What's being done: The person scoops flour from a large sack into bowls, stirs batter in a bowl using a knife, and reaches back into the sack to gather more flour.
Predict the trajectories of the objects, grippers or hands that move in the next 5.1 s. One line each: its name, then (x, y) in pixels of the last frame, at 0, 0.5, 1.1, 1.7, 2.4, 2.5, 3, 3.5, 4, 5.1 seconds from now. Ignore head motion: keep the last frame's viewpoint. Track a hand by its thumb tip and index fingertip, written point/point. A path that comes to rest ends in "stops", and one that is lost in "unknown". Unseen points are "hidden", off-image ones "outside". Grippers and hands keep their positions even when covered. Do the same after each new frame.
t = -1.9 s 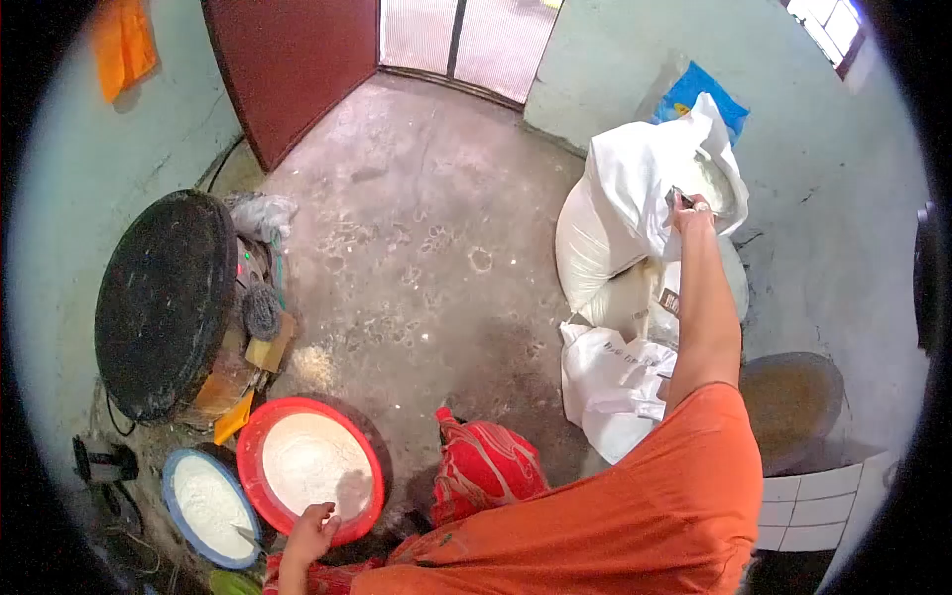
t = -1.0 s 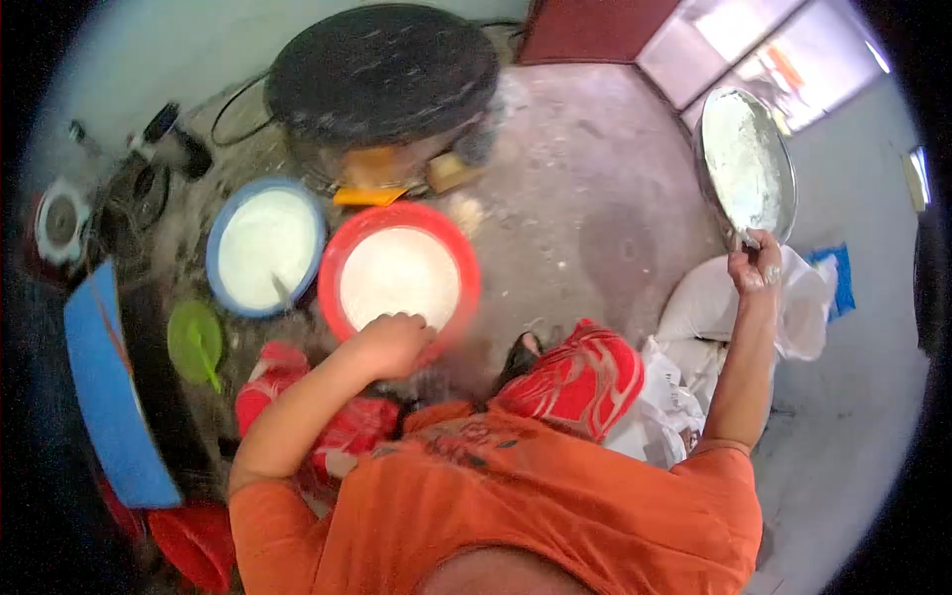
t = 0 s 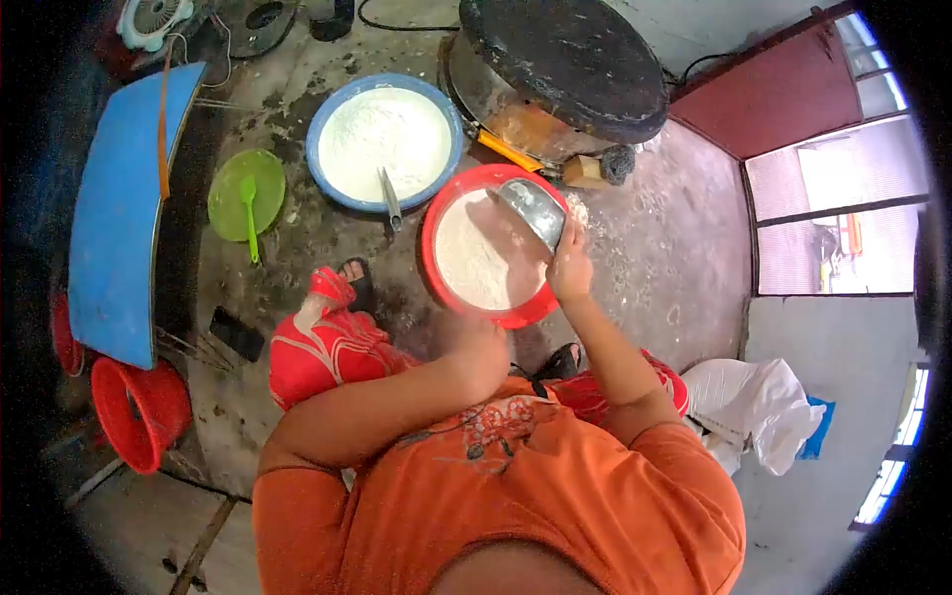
steel scoop bowl: (534, 214) (529, 209) (527, 165) (362, 92) (432, 71) (483, 81) (826, 337) (794, 433) hidden hidden
left hand: (486, 359)/(481, 347) (481, 364)/(482, 343) (485, 365)/(487, 342) (488, 352)/(488, 331) (488, 349)/(486, 332) (494, 339)/(486, 334) (508, 353)/(509, 324) (540, 339)/(539, 314) (573, 312)/(582, 288) (447, 196)/(452, 165)
right hand: (560, 252)/(578, 213) (558, 247)/(576, 205) (566, 202)/(571, 191) (418, 112)/(399, 70) (476, 100)/(502, 62) (519, 120)/(529, 104) (808, 369)/(806, 368) (790, 437)/(785, 441) (762, 304)/(766, 289) (397, 306)/(397, 311)

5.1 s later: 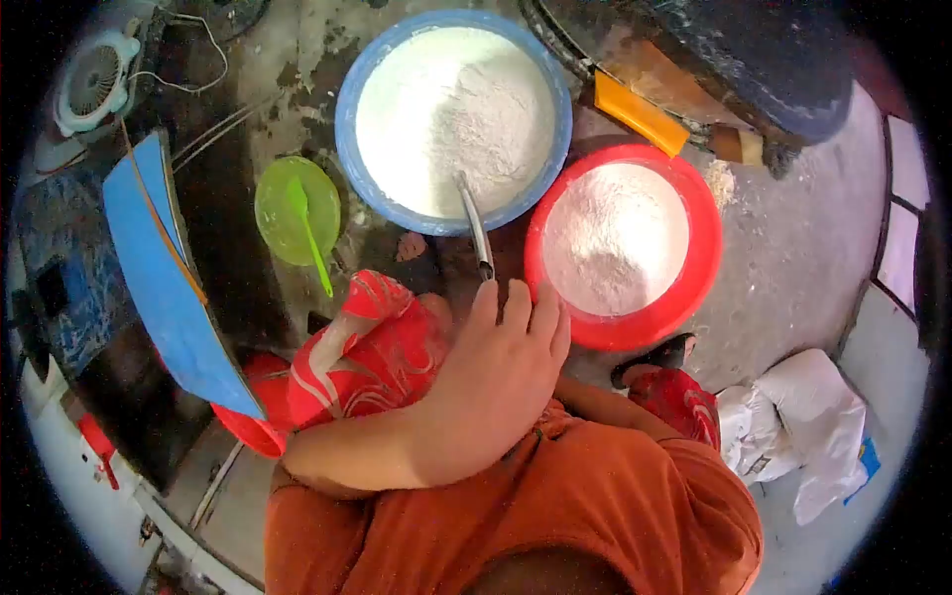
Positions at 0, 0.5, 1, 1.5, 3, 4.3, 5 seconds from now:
long metal stirring utensil: (476, 228) (476, 228) (476, 228) (470, 221) (450, 182) (428, 191) (451, 202)
left hand: (539, 370)/(551, 306) (591, 544)/(613, 550) (598, 452)/(641, 425) (591, 478)/(600, 439) (548, 521)/(562, 480) (557, 521)/(571, 480) (572, 512)/(586, 469)
right hand: (496, 342)/(498, 334) (632, 382)/(576, 338) (545, 438)/(572, 420) (462, 304)/(479, 270) (449, 232)/(440, 202) (435, 259)/(423, 228) (451, 244)/(437, 217)

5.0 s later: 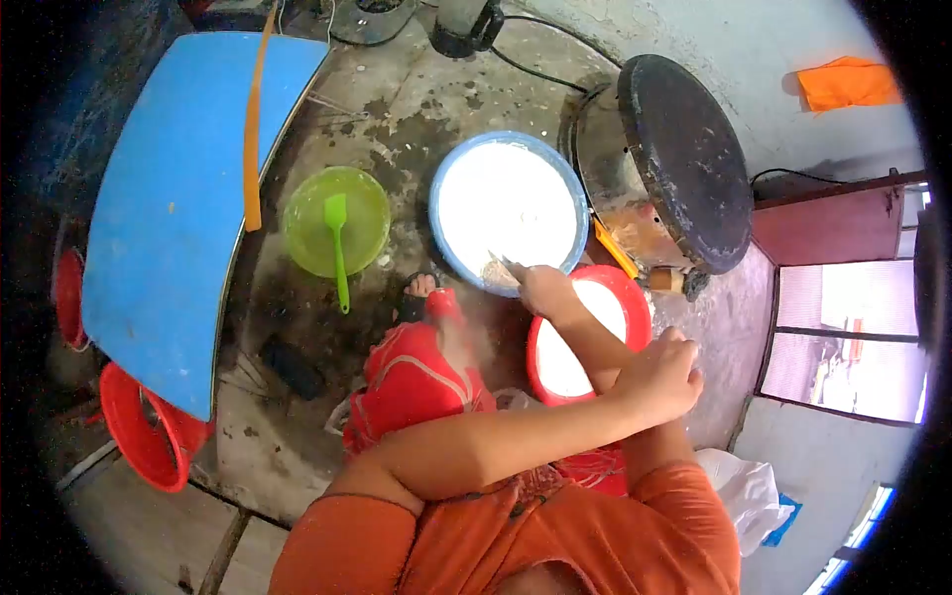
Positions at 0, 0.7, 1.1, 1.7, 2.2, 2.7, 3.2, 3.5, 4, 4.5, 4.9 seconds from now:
long metal stirring utensil: (507, 265) (506, 250) (505, 260) (504, 254) (500, 257) (500, 260) (507, 265) (518, 245) (514, 244) (508, 246) (500, 253)
right hand: (528, 284)/(517, 265) (519, 276)/(516, 263) (520, 278)/(518, 268) (516, 279)/(515, 269) (518, 280)/(515, 271) (520, 278)/(514, 268) (526, 285)/(526, 278) (536, 277)/(537, 269) (531, 274)/(526, 257) (519, 274)/(516, 261) (513, 277)/(512, 264)

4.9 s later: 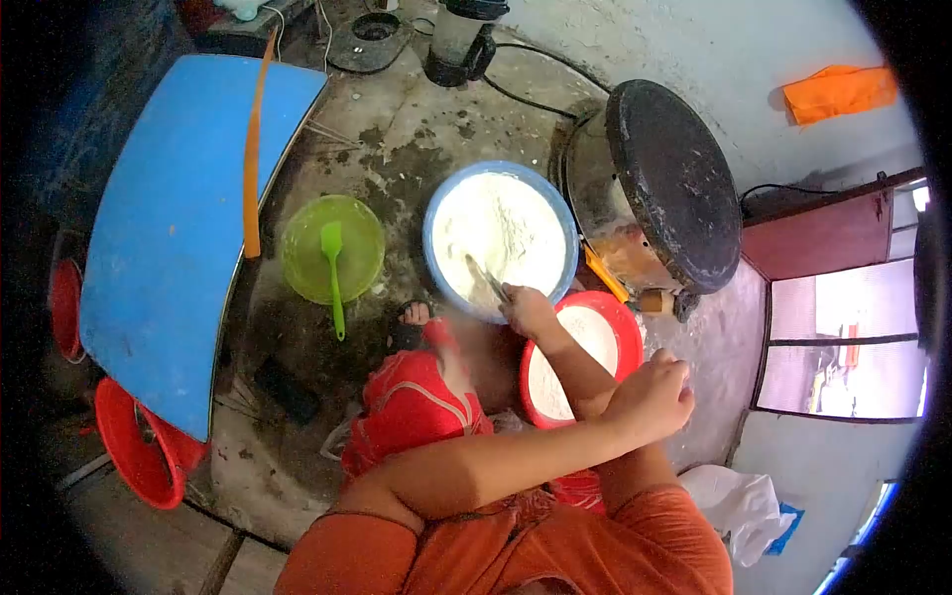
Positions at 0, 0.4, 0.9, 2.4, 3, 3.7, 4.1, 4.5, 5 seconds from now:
long metal stirring utensil: (492, 281) (512, 288) (509, 271) (495, 273) (502, 263) (517, 280) (504, 258) (534, 288) (506, 309)
right hand: (505, 305)/(504, 292) (532, 312)/(524, 292) (540, 304)/(531, 285) (512, 300)/(512, 289) (516, 295)/(516, 282) (539, 304)/(526, 285) (517, 291)/(518, 276) (570, 321)/(558, 299) (518, 328)/(510, 319)

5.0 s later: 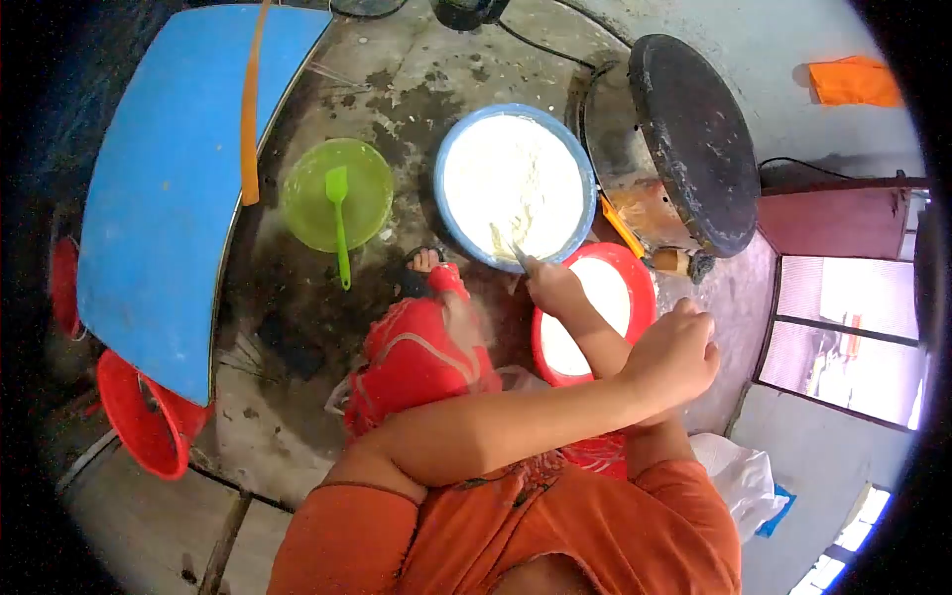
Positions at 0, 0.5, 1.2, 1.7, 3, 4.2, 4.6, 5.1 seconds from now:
long metal stirring utensil: (522, 257) (546, 222) (542, 218) (517, 210) (532, 216) (551, 185) (575, 186) (599, 171)
right hand: (534, 278)/(526, 268) (569, 259)/(564, 235) (562, 251)/(557, 225) (528, 242)/(529, 237) (550, 249)/(546, 227) (571, 213)/(574, 210) (599, 205)/(605, 204) (628, 186)/(633, 183)

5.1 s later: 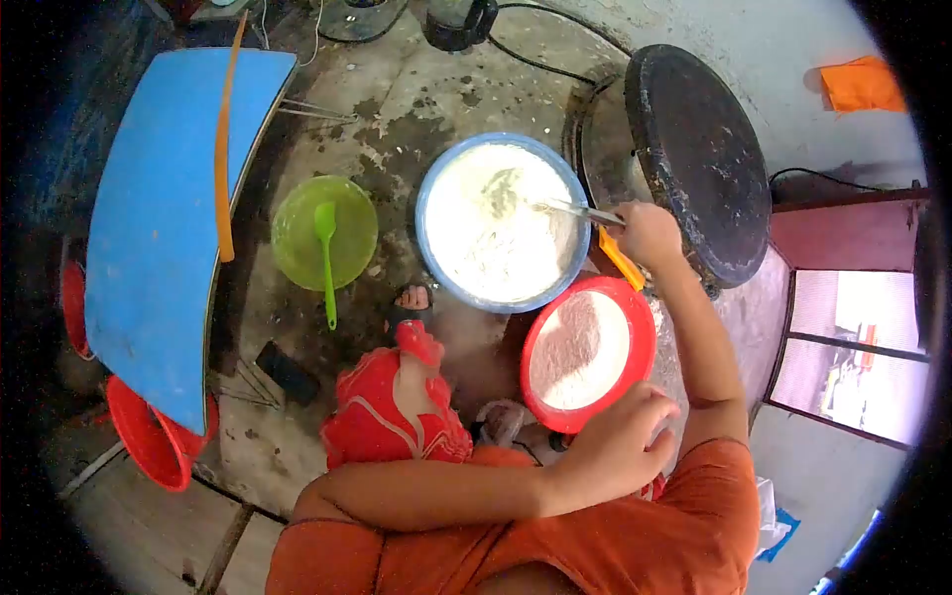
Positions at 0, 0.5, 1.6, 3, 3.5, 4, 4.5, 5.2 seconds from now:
long metal stirring utensil: (583, 211) (549, 207) (529, 260) (484, 276) (503, 279) (508, 264) (494, 251) (507, 254)
left hand: (667, 432)/(672, 408) (672, 426)/(675, 406) (670, 428)/(675, 407) (674, 413)/(672, 397) stops
right hand: (615, 227)/(621, 222) (574, 226)/(585, 225) (573, 298)/(555, 269) (502, 304)/(499, 285) (531, 316)/(522, 287) (532, 300)/(527, 272) (508, 292)/(515, 272) (522, 290)/(524, 260)

